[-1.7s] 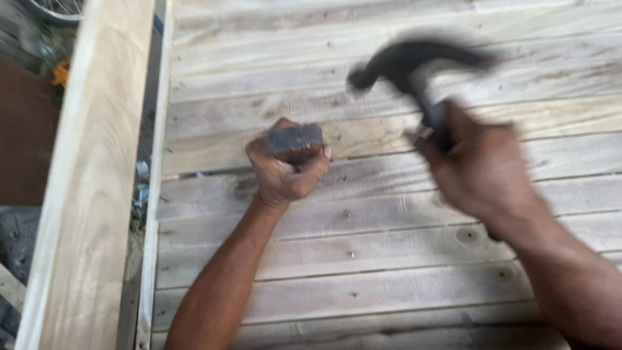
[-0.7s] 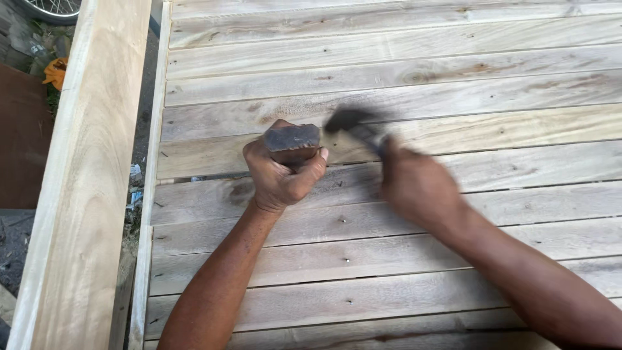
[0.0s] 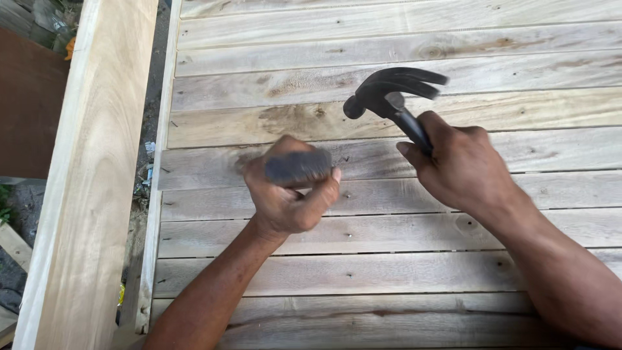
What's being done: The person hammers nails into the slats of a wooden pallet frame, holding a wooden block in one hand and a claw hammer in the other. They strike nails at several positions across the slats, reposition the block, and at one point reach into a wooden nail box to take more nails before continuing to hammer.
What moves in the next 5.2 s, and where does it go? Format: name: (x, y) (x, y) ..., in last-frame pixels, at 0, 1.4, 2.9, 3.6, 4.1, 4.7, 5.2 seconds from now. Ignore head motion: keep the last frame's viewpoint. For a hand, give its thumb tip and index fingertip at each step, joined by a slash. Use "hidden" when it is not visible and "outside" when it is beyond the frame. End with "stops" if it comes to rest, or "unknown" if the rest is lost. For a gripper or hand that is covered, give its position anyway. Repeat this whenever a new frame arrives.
black claw hammer: (406, 121) (469, 326) (412, 174) (488, 162) (493, 117) (523, 121) (515, 130)
dark brown wooden block: (299, 173) (303, 223) (263, 177) (298, 183) (311, 162) stops
left hand: (332, 176)/(326, 169) (340, 223)/(329, 200) (305, 180)/(299, 171) (323, 189)/(322, 171) (329, 172)/(330, 161) stops
right hand: (414, 153)/(432, 156) (448, 294)/(444, 276) (432, 191)/(441, 177) (459, 187)/(459, 168) (439, 175)/(446, 183) (482, 177)/(489, 171) (475, 162)/(484, 168)

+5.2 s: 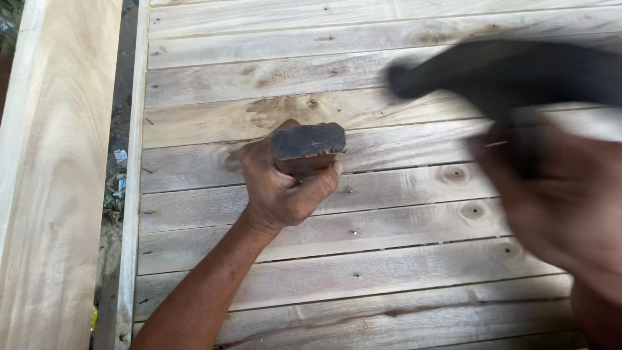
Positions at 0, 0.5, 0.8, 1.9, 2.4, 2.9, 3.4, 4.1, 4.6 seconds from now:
black claw hammer: (520, 112) (587, 137) (461, 120) (408, 165) (479, 170) (500, 163) (601, 195) (422, 235) (466, 209)
dark brown wooden block: (307, 155) (310, 151) (311, 147) (266, 163) (319, 196) (294, 182) (297, 168) (296, 161) (308, 160)
left hand: (329, 166)/(331, 152) (331, 165)/(332, 147) (333, 163)/(331, 140) (309, 180)/(293, 143) (333, 210)/(342, 193) (325, 207)/(327, 204) (326, 196)/(324, 197) (332, 189)/(330, 189) (334, 193)/(329, 193)
right hand: (480, 147)/(488, 154) (514, 105)/(518, 131) (431, 141)/(446, 141) (434, 190)/(432, 169) (462, 204)/(476, 198) (450, 206)/(460, 205) (506, 173)/(519, 191) (457, 257)/(470, 255) (476, 255)/(493, 245)

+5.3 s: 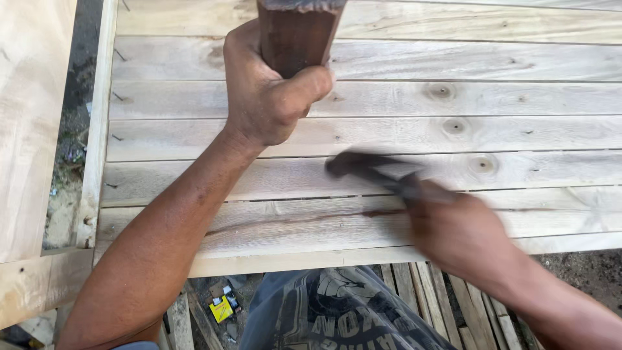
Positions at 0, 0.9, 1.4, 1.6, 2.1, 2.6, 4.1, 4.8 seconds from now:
black claw hammer: (398, 185) (403, 184) (427, 225) (491, 248) outside (573, 167) (531, 142) (590, 175)
dark brown wooden block: (296, 39) (280, 115) (326, 213) (404, 215) (515, 171) (516, 157) (534, 111) (608, 148)
left hand: (320, 74)/(311, 78) (330, 146)/(328, 124) (376, 216)/(379, 190) (455, 234)/(456, 216) (551, 197)/(554, 176) (557, 183)/(557, 168) (565, 131)/(557, 119) (615, 164)/(616, 145)
right hand: (418, 208)/(415, 194) (434, 203)/(430, 184) (459, 240)/(452, 217) (496, 259)/(498, 250) outside (595, 181)/(596, 185) (543, 163)/(553, 157) (607, 186)/(611, 181)

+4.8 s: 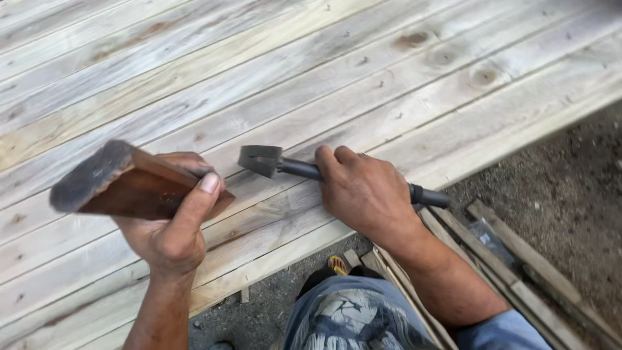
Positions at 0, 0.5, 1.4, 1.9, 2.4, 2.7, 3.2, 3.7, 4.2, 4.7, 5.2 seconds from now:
black claw hammer: (306, 170) (314, 172) (537, 36) outside (440, 102) (522, 5) outside outside (451, 8) outside (418, 9)
dark brown wooden block: (146, 188) (233, 240) (328, 116) (331, 111) (317, 117) (322, 121) (346, 112) (314, 55) (296, 57) (294, 57) (305, 55)
left hand: (205, 185)/(190, 170) (273, 206)/(258, 194) (375, 111)/(367, 102) (374, 103)/(368, 98) (365, 112)/(354, 98) (368, 118)/(349, 102) (383, 107)/(381, 104) (353, 48)/(351, 55) (339, 50)/(337, 49) (335, 53)/(331, 52) (350, 59)/(341, 54)
right hand: (328, 173)/(333, 166) (332, 181)/(335, 166) (513, 67)/(503, 63) (477, 102)/(473, 105) (451, 95)/(444, 83) (514, 54)/(509, 50) (485, 25)/(492, 25) (466, 17)/outside (453, 35)/(481, 41) outside (441, 19)/(455, 22)

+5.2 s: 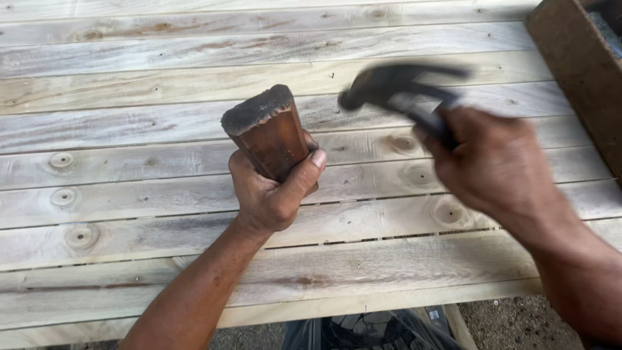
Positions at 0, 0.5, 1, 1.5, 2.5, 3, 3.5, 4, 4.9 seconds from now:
black claw hammer: (426, 117) (414, 71) (384, 97) (372, 82) (398, 182) (444, 212) (459, 210) (453, 176) (71, 263)
dark brown wooden block: (274, 139) (270, 136) (273, 133) (274, 138) (322, 149) (359, 155) (364, 153) (324, 221) outside
left hand: (319, 159)/(313, 150) (315, 152)/(310, 146) (317, 148)/(313, 143) (316, 155)/(311, 150) (345, 138)/(348, 145) (380, 130)/(376, 131) (387, 144)/(384, 142) (360, 236)/(355, 199) outside
right hand: (443, 138)/(457, 145) (412, 90)/(434, 101) (402, 116)/(416, 114) (402, 102)/(402, 109) (404, 211)/(420, 195) (467, 213)/(459, 198) (463, 221)/(472, 211) (450, 180)/(463, 160) (96, 262)/(67, 234)

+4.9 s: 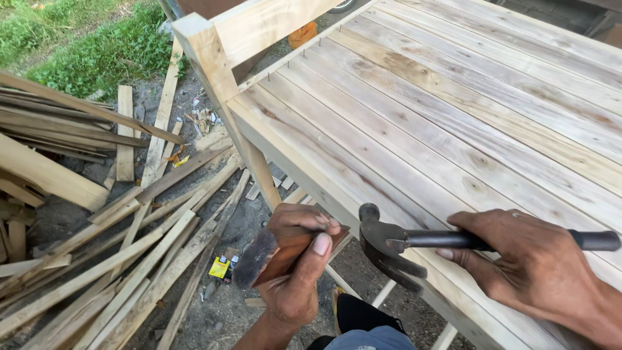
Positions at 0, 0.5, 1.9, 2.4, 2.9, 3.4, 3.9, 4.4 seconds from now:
black claw hammer: (437, 239) (414, 165) (388, 197) (382, 159) (384, 30) (371, 37) (367, 33) outside
dark brown wooden block: (284, 255) (273, 116) (275, 133) (261, 72) (281, 74) (279, 67) (280, 70) (273, 59)
left hand: (320, 242)/(320, 229) (301, 117)/(302, 105) (265, 134)/(271, 138) (288, 77)/(288, 73) (312, 68)/(310, 57) (310, 63)/(310, 55) (309, 65)/(308, 55) (304, 56)/(304, 48)
right hand: (460, 257)/(459, 222) (411, 176)/(416, 161) (399, 217)/(403, 189) (375, 167)/(376, 161) (375, 48)/(385, 54) (380, 49)/(388, 48) (374, 49)/(380, 50) (381, 17)/(392, 12)

